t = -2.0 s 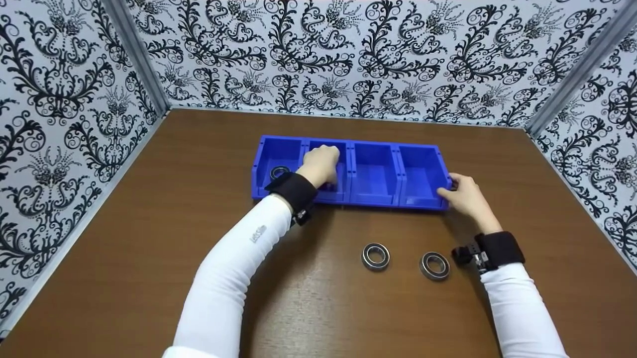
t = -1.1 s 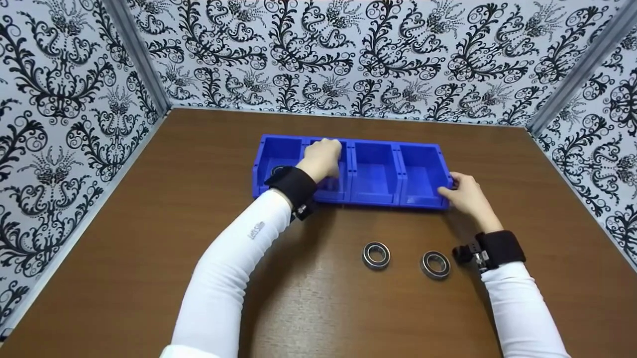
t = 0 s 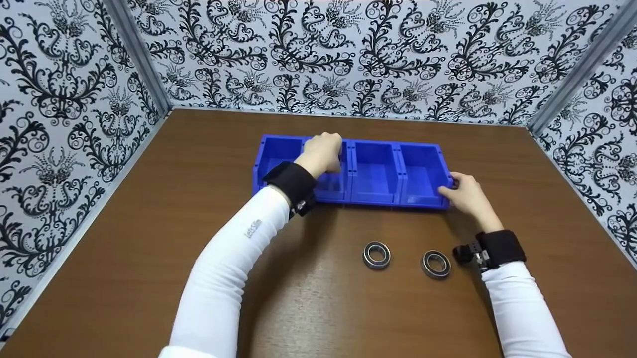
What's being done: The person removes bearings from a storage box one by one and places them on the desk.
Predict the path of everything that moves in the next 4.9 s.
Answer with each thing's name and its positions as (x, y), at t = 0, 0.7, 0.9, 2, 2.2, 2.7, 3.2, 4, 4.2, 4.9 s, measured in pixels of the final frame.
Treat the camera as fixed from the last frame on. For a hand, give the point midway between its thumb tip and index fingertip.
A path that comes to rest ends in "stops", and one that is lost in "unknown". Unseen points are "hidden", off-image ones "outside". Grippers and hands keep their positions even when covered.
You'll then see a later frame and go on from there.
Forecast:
metal ball bearing: hidden (337, 154) (336, 154) (335, 159) (336, 161) (337, 167) (335, 174) (335, 187) (335, 192) (335, 206)
left hand: (336, 166) (337, 165) (336, 165) (335, 169) (337, 170) (335, 177) (337, 186) (338, 196) (338, 201) (334, 215)

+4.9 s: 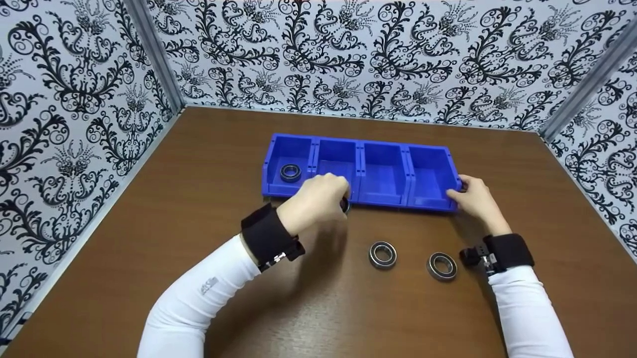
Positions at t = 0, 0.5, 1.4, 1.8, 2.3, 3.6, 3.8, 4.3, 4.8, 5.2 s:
metal ball bearing: (342, 205) (344, 216) (339, 232) (336, 239) (335, 243) stops
left hand: (341, 213) (343, 228) (340, 242) (339, 247) (336, 252) stops

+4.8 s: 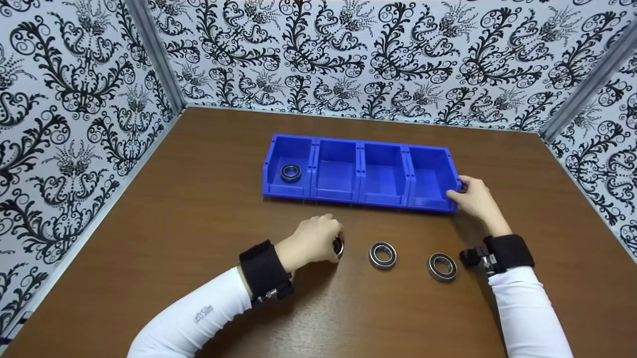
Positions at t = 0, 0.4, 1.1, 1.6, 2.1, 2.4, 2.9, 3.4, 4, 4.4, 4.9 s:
left hand: (338, 254) (339, 255) (334, 247) (326, 235) (318, 219) (312, 211) (305, 195) (301, 184) (298, 174) stops

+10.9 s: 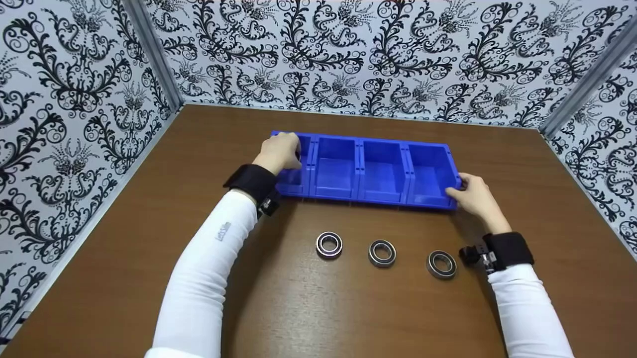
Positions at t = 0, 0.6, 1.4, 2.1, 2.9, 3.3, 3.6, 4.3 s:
metal ball bearing: (296, 155) (297, 150) (295, 147) (295, 148) (292, 154) (290, 160) (288, 165) (284, 180)
left hand: (297, 164) (298, 161) (297, 158) (296, 158) (294, 164) (292, 171) (289, 175) (287, 187)

